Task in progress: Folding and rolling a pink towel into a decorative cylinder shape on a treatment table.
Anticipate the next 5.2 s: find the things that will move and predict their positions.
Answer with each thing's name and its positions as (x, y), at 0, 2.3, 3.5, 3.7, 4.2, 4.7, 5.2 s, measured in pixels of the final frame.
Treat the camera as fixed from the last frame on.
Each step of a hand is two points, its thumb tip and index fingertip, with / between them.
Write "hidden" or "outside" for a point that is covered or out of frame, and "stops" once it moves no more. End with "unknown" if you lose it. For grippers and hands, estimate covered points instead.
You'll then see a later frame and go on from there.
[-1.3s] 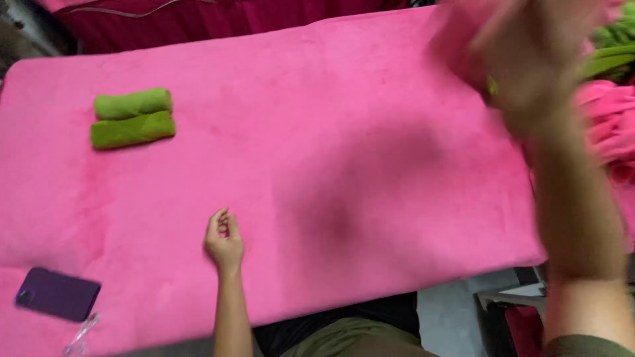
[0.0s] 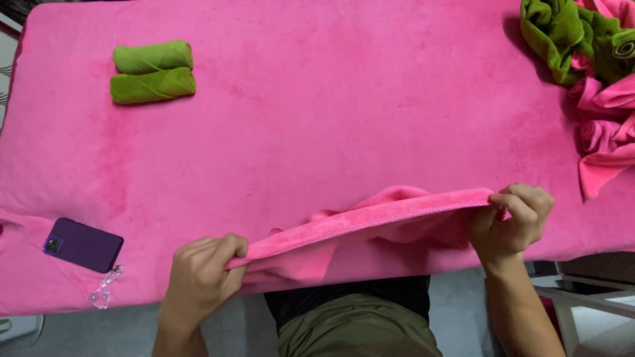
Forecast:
pink towel: (362, 226) (338, 118) (347, 149) stops
left hand: (236, 256)/(238, 257) (139, 173)/(142, 177) (186, 235)/(193, 233) (188, 242)/(194, 238) (340, 180)/(330, 152) (335, 179)/(317, 153) (333, 179)/(315, 153)
right hand: (513, 196)/(498, 200) (557, 133)/(543, 133) (540, 192)/(524, 188) (539, 208)/(524, 195) (344, 178)/(344, 154) (453, 142)/(478, 121) (380, 135)/(391, 106)

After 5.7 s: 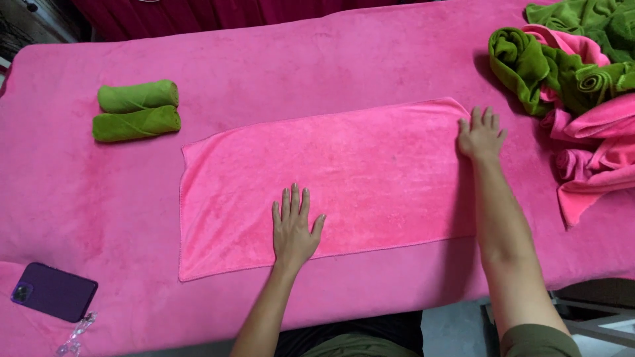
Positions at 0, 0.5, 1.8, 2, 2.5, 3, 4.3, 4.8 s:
left hand: (325, 216)/(307, 190) (323, 215)/(307, 189) (174, 153)/(169, 149) (189, 153)/(185, 154) (227, 150)/(220, 139) (224, 155)/(202, 140) (219, 156)/(201, 140) (290, 201)/(272, 178)
right hand: (457, 116)/(473, 107) (456, 119)/(466, 111) (428, 109)/(460, 97) (426, 110)/(459, 98) (424, 110)/(456, 98) (427, 110)/(459, 98) (469, 159)/(496, 148) (386, 202)/(405, 175)

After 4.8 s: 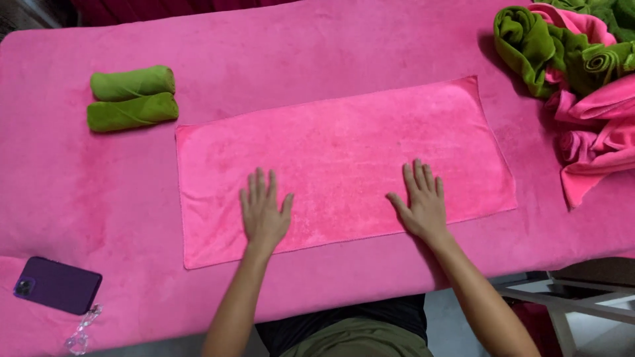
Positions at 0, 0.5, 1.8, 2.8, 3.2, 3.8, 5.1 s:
pink towel: (342, 169) (342, 169) (328, 174) (330, 169) (336, 171) (331, 168) (327, 167)
left hand: (291, 193)/(272, 170) (227, 223)/(197, 204) (491, 202)/(497, 188) (358, 105)/(350, 109) (348, 102)/(345, 105) (345, 99)/(341, 102) (402, 98)/(396, 94)
right hand: (389, 192)/(407, 164) (482, 191)/(511, 174) (504, 183)/(505, 176) (473, 94)/(464, 85) (475, 96)/(468, 79) (471, 96)/(471, 71) (460, 96)/(459, 81)

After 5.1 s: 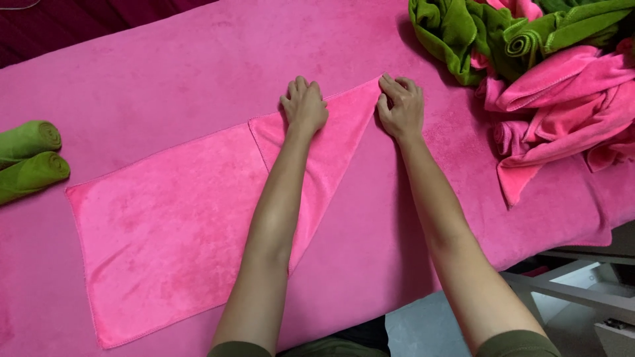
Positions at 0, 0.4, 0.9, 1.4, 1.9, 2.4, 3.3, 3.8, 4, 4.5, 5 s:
left hand: (325, 104)/(317, 101) (320, 101)/(315, 94) (364, 135)/(348, 108) (367, 211)/(347, 179) (272, 214)/(266, 207) (284, 222)/(266, 205) (346, 184)/(346, 168) (354, 145)/(334, 117) (331, 192)/(306, 159) (298, 250)/(278, 220) (298, 255)/(283, 224)
right hand: (383, 95)/(379, 79) (381, 96)/(379, 79) (376, 93)/(376, 77) (364, 101)/(379, 77) (364, 101)/(379, 76) (362, 100)/(377, 76) (367, 94)/(377, 74) (365, 95)/(377, 73) (363, 96)/(375, 73) (361, 83)/(367, 64) (241, 142)/(270, 108)

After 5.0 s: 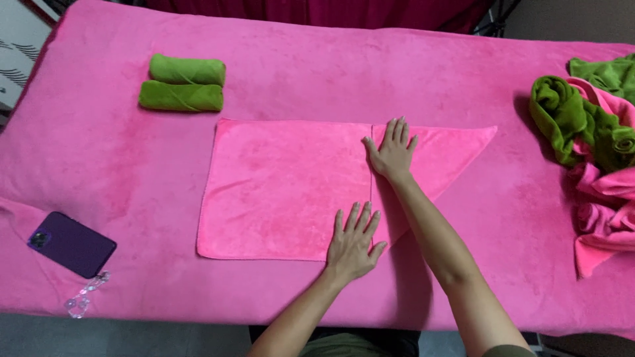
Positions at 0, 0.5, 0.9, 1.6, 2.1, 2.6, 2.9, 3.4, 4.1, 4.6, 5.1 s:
pink towel: (345, 190) (345, 190) (345, 190) (345, 190) (345, 190) (345, 190) (346, 187) (347, 173) (353, 150) stops
left hand: (386, 244)/(378, 214) (380, 253)/(377, 222) (385, 247)/(377, 215) (386, 245)/(378, 212) (386, 259)/(386, 237) (224, 265)/(233, 257) (197, 257)/(204, 248) (203, 193)/(202, 187) (222, 116)/(222, 119) (274, 149)/(256, 132) (213, 162)/(204, 167)
right hand: (364, 137)/(394, 120) (351, 130)/(380, 114) (408, 153)/(434, 140) (464, 132)/(490, 127) (395, 204)/(404, 182) (370, 269)/(370, 257) (374, 265)/(369, 256) (386, 223)/(384, 221) (380, 120)/(380, 113) (310, 150)/(321, 129) (305, 148)/(323, 123)

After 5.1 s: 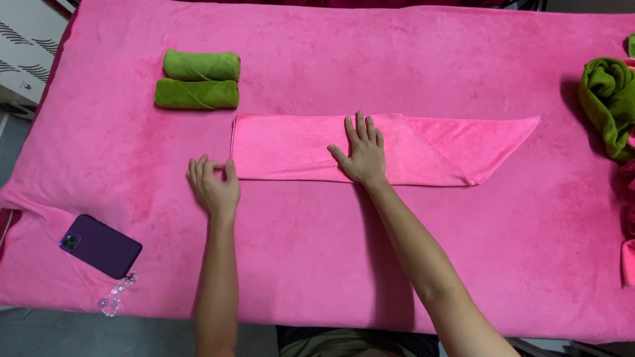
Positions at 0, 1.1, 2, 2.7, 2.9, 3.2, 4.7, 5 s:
left hand: (233, 161)/(225, 166) (235, 168)/(230, 174) (378, 166)/(373, 145) (252, 148)/(235, 135) (249, 123)/(239, 116) (242, 117)/(237, 116) (285, 133)/(260, 113) (285, 133)/(259, 113)
right hand: (327, 147)/(346, 119) (466, 180)/(468, 177) (367, 175)/(369, 147) (359, 172)/(368, 145) (360, 172)/(369, 145) (361, 172)/(369, 145) (392, 173)/(421, 154) (436, 189)/(470, 177)

